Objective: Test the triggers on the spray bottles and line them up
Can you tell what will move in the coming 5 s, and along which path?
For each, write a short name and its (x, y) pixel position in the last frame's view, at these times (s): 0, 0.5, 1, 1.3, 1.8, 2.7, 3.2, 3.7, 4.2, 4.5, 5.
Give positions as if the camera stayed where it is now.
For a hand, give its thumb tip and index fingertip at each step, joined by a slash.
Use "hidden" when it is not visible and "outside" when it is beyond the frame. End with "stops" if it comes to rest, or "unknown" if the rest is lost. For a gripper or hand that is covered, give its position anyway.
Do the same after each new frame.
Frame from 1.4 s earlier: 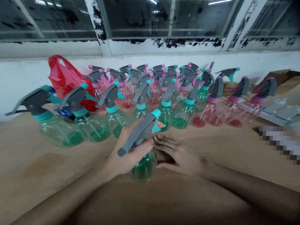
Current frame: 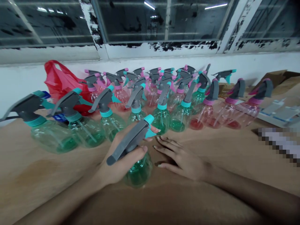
left hand: (148, 146)/(158, 130) (149, 144)/(156, 127) (148, 143)/(156, 123) (148, 144)/(156, 125) (147, 145)/(155, 126) (145, 143)/(153, 130) unknown

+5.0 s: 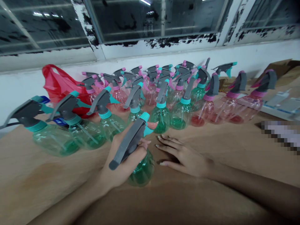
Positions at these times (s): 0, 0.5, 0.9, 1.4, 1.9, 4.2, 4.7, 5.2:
green spray bottle with grey trigger head: (139, 158) (139, 159) (139, 159) (139, 159) (139, 165) (17, 158) (16, 155) (15, 151)
green spray bottle with grey trigger head: (52, 134) (52, 134) (52, 134) (52, 134) (52, 134) (26, 152) (29, 151) (18, 166)
left hand: (145, 141)/(154, 124) (146, 145)/(156, 128) (147, 145)/(156, 129) (147, 145)/(158, 128) (148, 149)/(160, 144) outside/(4, 152) unknown
right hand: (164, 166)/(156, 146) (165, 166)/(157, 146) (164, 166)/(157, 146) (164, 166)/(157, 146) (164, 166)/(156, 146) (38, 153)/(58, 128) (30, 151)/(57, 133) (23, 167)/(58, 139)

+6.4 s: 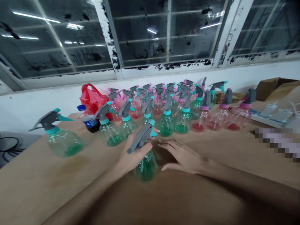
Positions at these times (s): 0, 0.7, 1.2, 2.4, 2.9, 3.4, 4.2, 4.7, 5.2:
green spray bottle with grey trigger head: (145, 158) (147, 150) stops
left hand: (149, 143)/(155, 133) (151, 139)/(156, 136) (153, 139)/(158, 126) (153, 140)/(159, 124) (152, 139)/(159, 127) stops
right hand: (163, 171)/(158, 146) (170, 164)/(163, 144) (170, 163)/(164, 145) stops

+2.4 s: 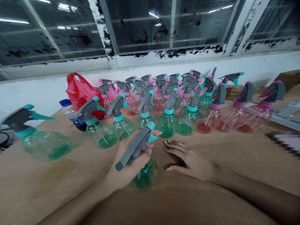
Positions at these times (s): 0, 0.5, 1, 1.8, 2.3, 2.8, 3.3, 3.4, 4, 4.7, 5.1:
left hand: (150, 150)/(159, 128) (149, 149)/(158, 133) (148, 152)/(158, 133) (147, 153)/(158, 132) (148, 152)/(158, 132) (148, 151)/(157, 132) (146, 150)/(154, 143) (147, 148)/(153, 134) (149, 146)/(154, 131) stops

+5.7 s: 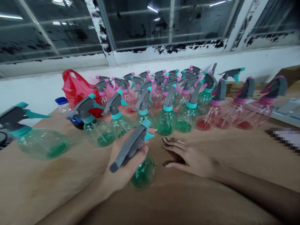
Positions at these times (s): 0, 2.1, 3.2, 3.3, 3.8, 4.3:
green spray bottle with grey trigger head: (140, 162) (140, 161) (139, 165) (139, 165) (67, 172) (68, 148)
left hand: (147, 146)/(153, 131) (150, 142)/(154, 133) (150, 164)/(150, 144) (143, 164)/(146, 152) (55, 172)/(62, 160) (59, 142)/(63, 138)
right hand: (169, 167)/(163, 147) (170, 167)/(163, 147) (169, 167)/(163, 146) (168, 166)/(163, 147) (123, 164)/(123, 150) (84, 144)/(98, 121)

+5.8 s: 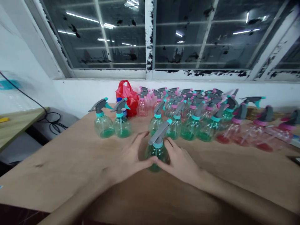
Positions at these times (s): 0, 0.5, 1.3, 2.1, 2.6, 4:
green spray bottle with grey trigger head: (157, 152) (193, 163) (177, 145) stops
left hand: (154, 156)/(149, 133) (212, 150)/(215, 138) (185, 133)/(185, 134) (187, 135)/(195, 129) (189, 135)/(196, 129) (187, 136)/(195, 132)
right hand: (156, 161)/(159, 146) (195, 180)/(191, 151) (201, 162)/(194, 146) (200, 161)/(194, 147) unknown

